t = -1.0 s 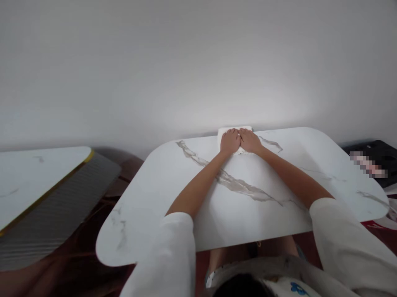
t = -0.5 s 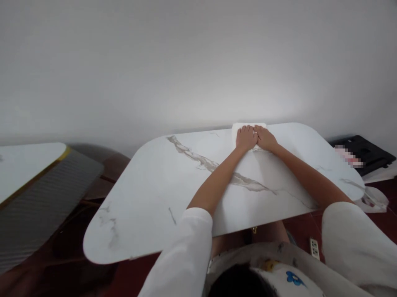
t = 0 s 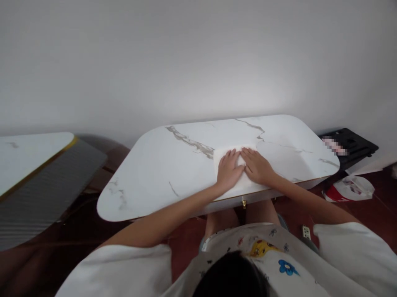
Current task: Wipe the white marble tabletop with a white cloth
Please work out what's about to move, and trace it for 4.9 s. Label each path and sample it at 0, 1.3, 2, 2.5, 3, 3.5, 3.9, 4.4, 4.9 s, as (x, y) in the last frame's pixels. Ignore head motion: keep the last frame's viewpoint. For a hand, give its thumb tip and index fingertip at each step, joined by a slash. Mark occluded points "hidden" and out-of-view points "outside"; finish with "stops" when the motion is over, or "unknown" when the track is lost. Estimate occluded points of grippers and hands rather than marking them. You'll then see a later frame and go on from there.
white cloth: (240, 171) (247, 124) (266, 139) (292, 172) (282, 146) (267, 122) (286, 122) (315, 148) (272, 172)
left hand: (241, 165)/(240, 151) (249, 120)/(246, 116) (269, 136)/(267, 127) (292, 170)/(289, 154) (286, 138)/(286, 131) (271, 119)/(268, 114) (289, 118)/(287, 113) (319, 145)/(313, 135) (271, 171)/(272, 157)
right hand: (246, 165)/(240, 151) (253, 122)/(249, 116) (272, 137)/(267, 129) (302, 169)/(290, 155) (294, 142)/(285, 132) (275, 120)/(267, 115) (293, 121)/(286, 115) (322, 148)/(312, 139) (275, 173)/(270, 155)

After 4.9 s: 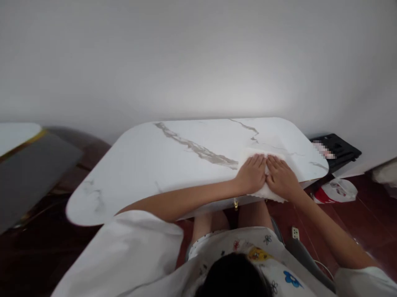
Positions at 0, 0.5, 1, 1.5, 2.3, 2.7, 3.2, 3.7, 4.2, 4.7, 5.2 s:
white cloth: (265, 173) (123, 207) (111, 157) (163, 126) (140, 189) (179, 173) (178, 134) (201, 127) (201, 155) (228, 175) (223, 138)
left hand: (265, 173)/(266, 158) (117, 198)/(133, 178) (104, 151)/(114, 141) (155, 121)/(163, 117) (137, 179)/(146, 164) (174, 167)/(178, 154) (175, 127)/(179, 123) (199, 121)/(201, 117) (199, 150)/(203, 141) (227, 169)/(229, 156) (221, 133)/(222, 129)
right hand: (268, 174)/(263, 157) (117, 208)/(124, 179) (107, 155)/(113, 140) (157, 123)/(160, 116) (138, 186)/(143, 164) (179, 171)/(178, 155) (178, 131)/(177, 123) (202, 123)/(201, 116) (201, 154)/(202, 141) (231, 173)/(227, 158) (224, 137)/(219, 128)

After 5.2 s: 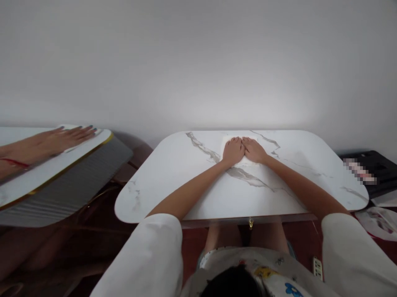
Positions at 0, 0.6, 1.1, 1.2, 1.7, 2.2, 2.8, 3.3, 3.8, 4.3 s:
white cloth: (243, 150) (249, 137) (247, 167) (244, 179) (277, 196) (259, 155) (266, 136) (279, 167) (314, 196) (294, 154)
left hand: (241, 146)/(242, 141) (250, 131)/(251, 129) (248, 163)/(249, 153) (244, 174)/(245, 161) (276, 190)/(275, 174) (258, 148)/(260, 143) (268, 134)/(268, 129) (282, 163)/(280, 153) (319, 192)/(314, 177) (295, 147)/(296, 146)
right hand: (244, 149)/(240, 140) (251, 133)/(250, 128) (251, 167)/(249, 154) (248, 178)/(246, 163) (282, 193)/(274, 175) (263, 153)/(259, 143) (270, 136)/(268, 129) (283, 165)/(278, 153) (322, 193)/(310, 176) (298, 152)/(293, 144)

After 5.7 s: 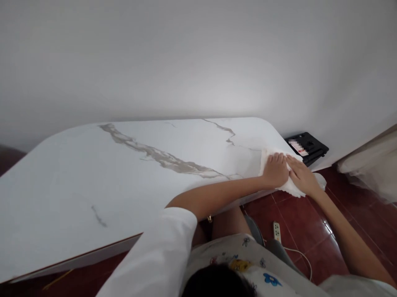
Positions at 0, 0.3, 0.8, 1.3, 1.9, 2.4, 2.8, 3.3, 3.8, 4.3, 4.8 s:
white cloth: (285, 172) (284, 151) (259, 126) (205, 127) (69, 145) outside (73, 206) (101, 140) (139, 139) (82, 205) (152, 192)
left hand: (287, 168)/(285, 156) (288, 149)/(287, 143) (260, 122)/(260, 120) (204, 122)/(206, 118) (59, 143)/(71, 132) outside (72, 204)/(77, 179) (98, 139)/(105, 127) (137, 137)/(143, 127) (84, 200)/(95, 175) (148, 191)/(149, 170)
right hand: (290, 170)/(283, 157) (291, 152)/(284, 143) (262, 124)/(259, 119) (208, 123)/(205, 118) (59, 141)/(66, 130) outside (72, 202)/(69, 181) (101, 136)/(99, 125) (138, 137)/(141, 126) (83, 202)/(93, 175) (151, 192)/(150, 171)

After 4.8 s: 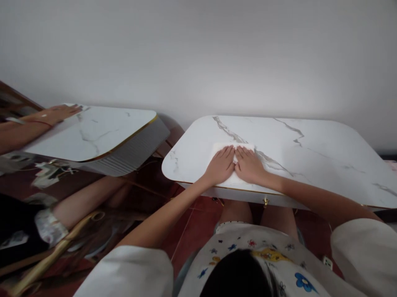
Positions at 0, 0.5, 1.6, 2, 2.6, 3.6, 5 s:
white cloth: (234, 163) (229, 130) (232, 157) (250, 174) (249, 129) (267, 155) (284, 124)
left hand: (233, 162)/(234, 149) (228, 129)/(231, 122) (231, 156)/(235, 144) (250, 171)/(252, 156) (248, 128)/(249, 120) (267, 154)/(270, 143) (285, 119)/(287, 116)
right hand: (235, 162)/(236, 149) (231, 128)/(231, 121) (233, 157)/(235, 144) (255, 171)/(252, 157) (252, 127)/(250, 120) (271, 156)/(270, 144) (288, 122)/(286, 115)

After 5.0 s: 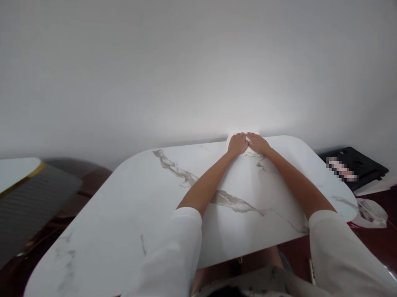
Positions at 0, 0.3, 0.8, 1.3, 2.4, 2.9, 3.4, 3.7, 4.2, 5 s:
white cloth: (246, 144) (259, 151) (260, 204) (288, 184) (286, 161) (304, 209) (313, 169) (295, 146) (251, 144) (126, 168)
left hand: (246, 140)/(247, 136) (259, 149)/(260, 141) (262, 200)/(262, 182) (293, 182)/(290, 170) (288, 159)/(287, 150) (307, 207)/(305, 189) (320, 167)/(318, 160) (297, 144)/(298, 141) (251, 141)/(253, 137) (125, 171)/(134, 165)
right hand: (249, 142)/(246, 134) (262, 150)/(260, 141) (268, 202)/(261, 182) (295, 184)/(287, 169) (289, 160)/(285, 149) (311, 209)/(303, 188) (321, 169)/(313, 158) (299, 147)/(294, 139) (254, 142)/(251, 136) (127, 167)/(127, 159)

